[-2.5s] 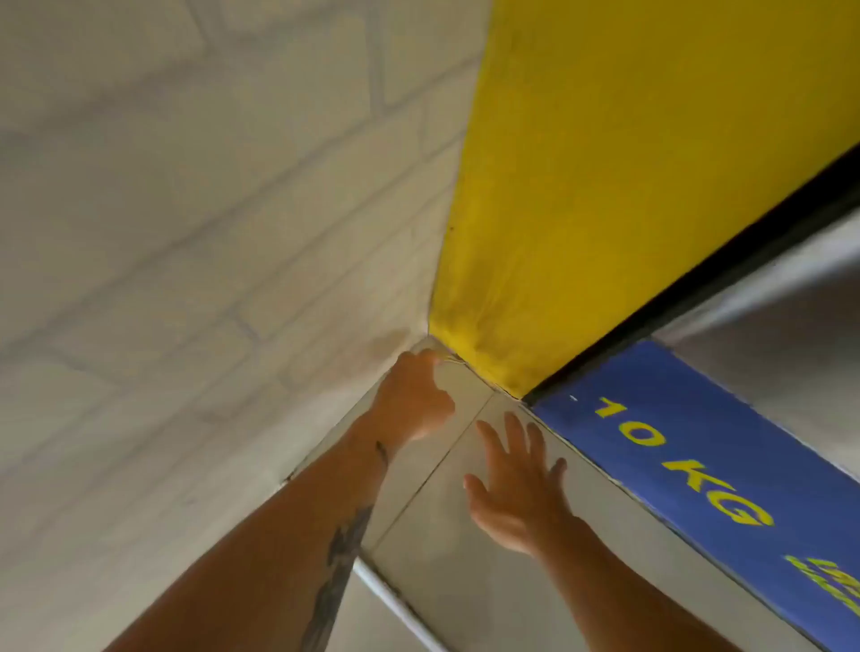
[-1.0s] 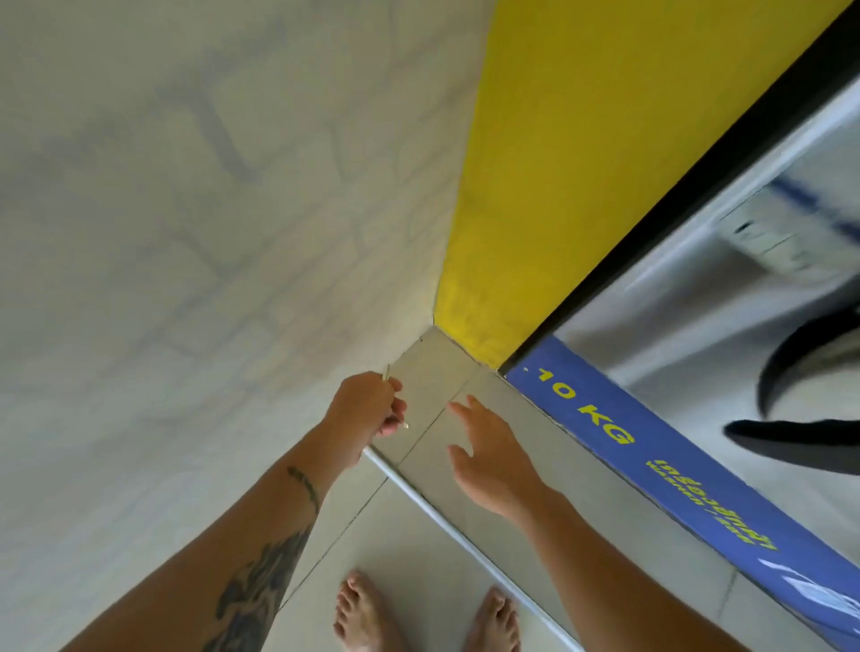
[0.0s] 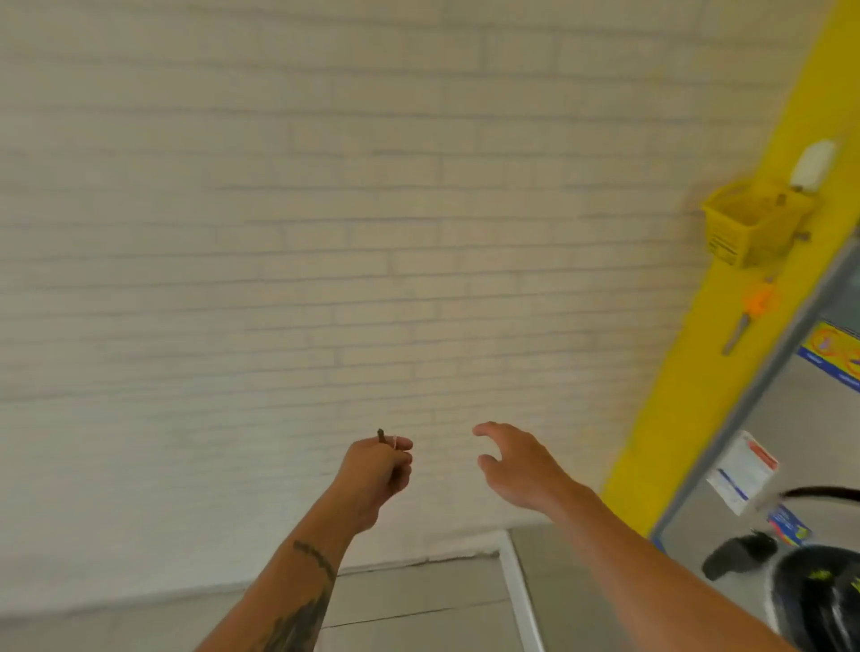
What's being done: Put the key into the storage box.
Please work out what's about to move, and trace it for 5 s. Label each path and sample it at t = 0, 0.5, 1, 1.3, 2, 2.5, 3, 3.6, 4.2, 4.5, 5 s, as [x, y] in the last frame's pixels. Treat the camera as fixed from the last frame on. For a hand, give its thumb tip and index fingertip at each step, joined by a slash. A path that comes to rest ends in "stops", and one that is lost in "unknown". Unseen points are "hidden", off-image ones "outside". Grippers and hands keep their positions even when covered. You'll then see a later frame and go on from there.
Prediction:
bunch of small metal keys: [384, 438] outside hidden hidden hidden hidden outside outside outside hidden hidden
left hand: [389, 470]/[404, 456] outside unknown
right hand: [477, 453]/[468, 426] outside outside unknown

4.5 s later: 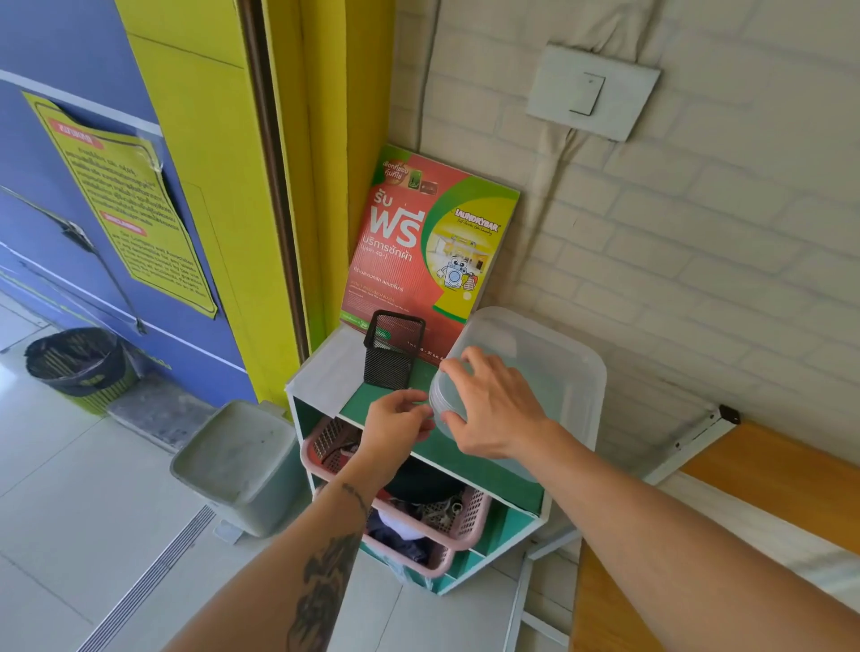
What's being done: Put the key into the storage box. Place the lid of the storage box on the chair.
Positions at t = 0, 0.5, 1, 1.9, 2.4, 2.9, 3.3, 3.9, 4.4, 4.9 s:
clear plastic storage box lid: [521, 380] [521, 380] [519, 382] [520, 382] [535, 377] [539, 380] [527, 390] [572, 365] [787, 517] outside
left hand: [424, 409]/[429, 402] [431, 408]/[437, 405] [430, 411]/[437, 407] [428, 408]/[436, 403] [419, 394]/[430, 382] [465, 359]/[466, 352] [462, 375]/[470, 356] [492, 372]/[515, 353] [684, 516]/[700, 497] [673, 643]/[680, 648]
right hand: [445, 412]/[449, 365] [445, 424]/[452, 374] [445, 419]/[446, 365] [459, 401]/[459, 363] [484, 400]/[466, 360] [486, 407]/[475, 377] [589, 413]/[596, 401] [640, 417]/[663, 378] outside outside

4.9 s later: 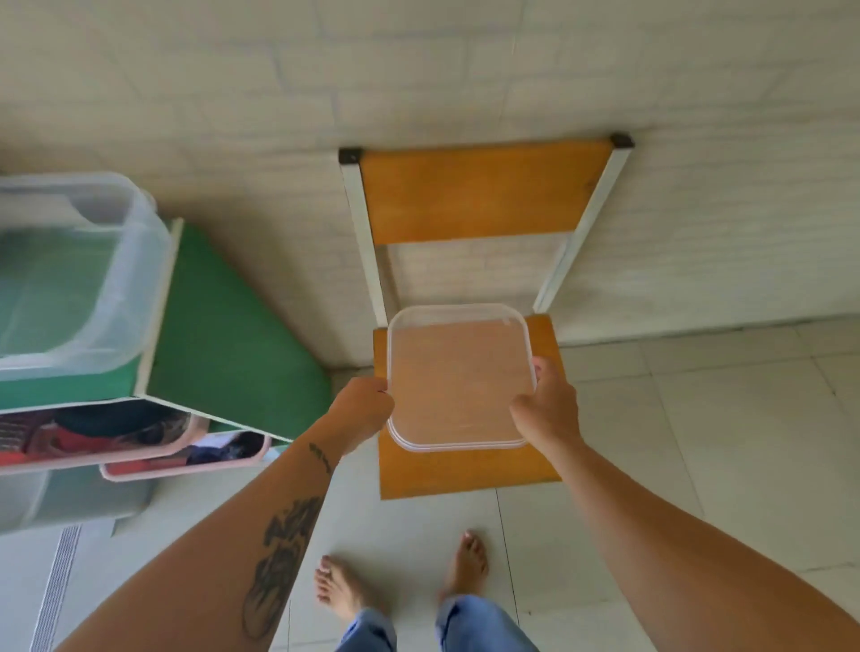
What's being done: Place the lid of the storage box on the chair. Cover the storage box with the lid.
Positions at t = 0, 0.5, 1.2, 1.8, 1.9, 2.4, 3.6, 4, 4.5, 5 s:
bunch of small metal keys: outside outside outside outside outside hidden outside outside outside [87, 308]
left hand: [383, 410]/[404, 406] [418, 414]/[426, 409] [385, 355]/[408, 340] outside/[17, 255] outside outside outside outside outside outside
right hand: [525, 406]/[526, 365] [513, 408]/[513, 383] [490, 360]/[492, 315] [206, 239]/[179, 188] [92, 244]/[67, 187] outside [121, 307]/[132, 231] [119, 309]/[135, 238] [112, 316]/[133, 221] [106, 301]/[120, 230]

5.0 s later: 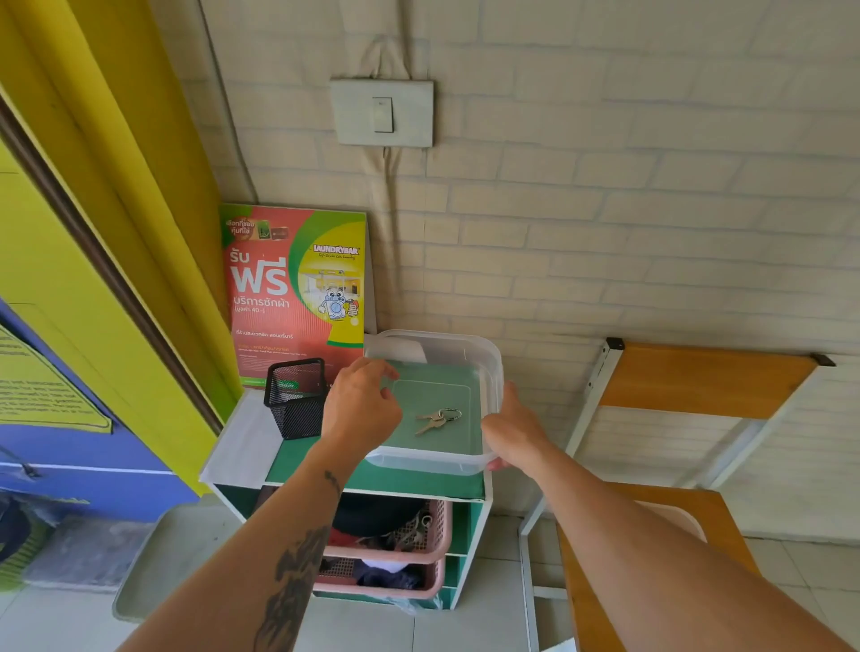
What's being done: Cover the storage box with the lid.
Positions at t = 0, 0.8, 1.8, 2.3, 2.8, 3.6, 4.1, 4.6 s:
clear plastic storage box lid: [675, 522] [675, 522] [662, 558] [700, 544] [698, 421] [460, 359] [432, 389] [432, 393]
left hand: [379, 392]/[394, 377] [577, 445]/[603, 440] [639, 579]/[617, 542] [660, 552]/[644, 515] [657, 446]/[642, 400] [380, 374]/[387, 335] [359, 399]/[363, 359] [373, 410]/[379, 382]
right hand: [497, 424]/[498, 376] [685, 486]/[678, 465] [717, 587]/[708, 571] [770, 577]/[765, 558] [786, 447]/[782, 420] [522, 381]/[526, 367] [485, 403]/[490, 396] [480, 418]/[486, 400]

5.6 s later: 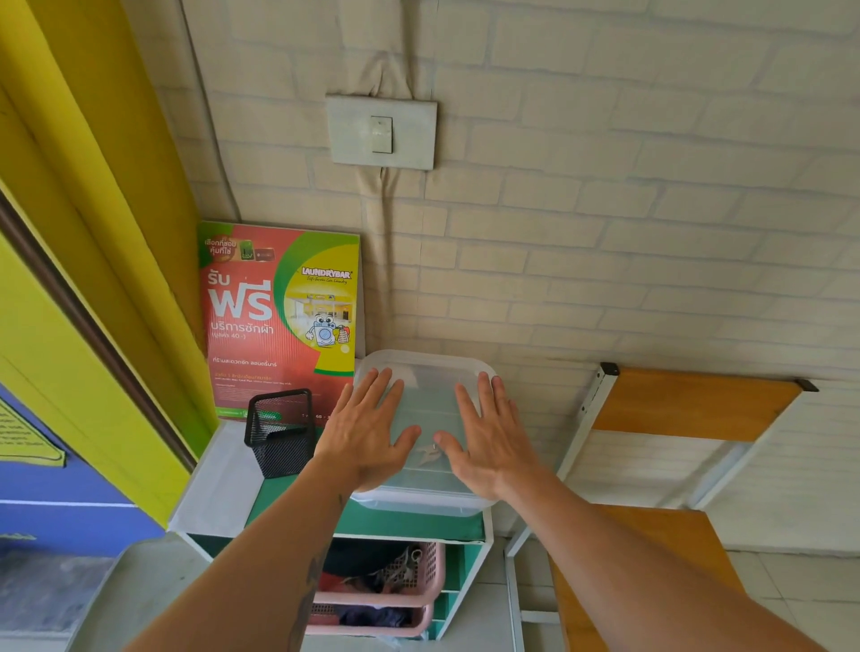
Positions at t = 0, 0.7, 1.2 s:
left hand: [417, 425]/[398, 376] [424, 398]/[411, 354] [420, 396]/[406, 351]
right hand: [439, 428]/[463, 378] [437, 400]/[454, 353] [427, 403]/[443, 356]

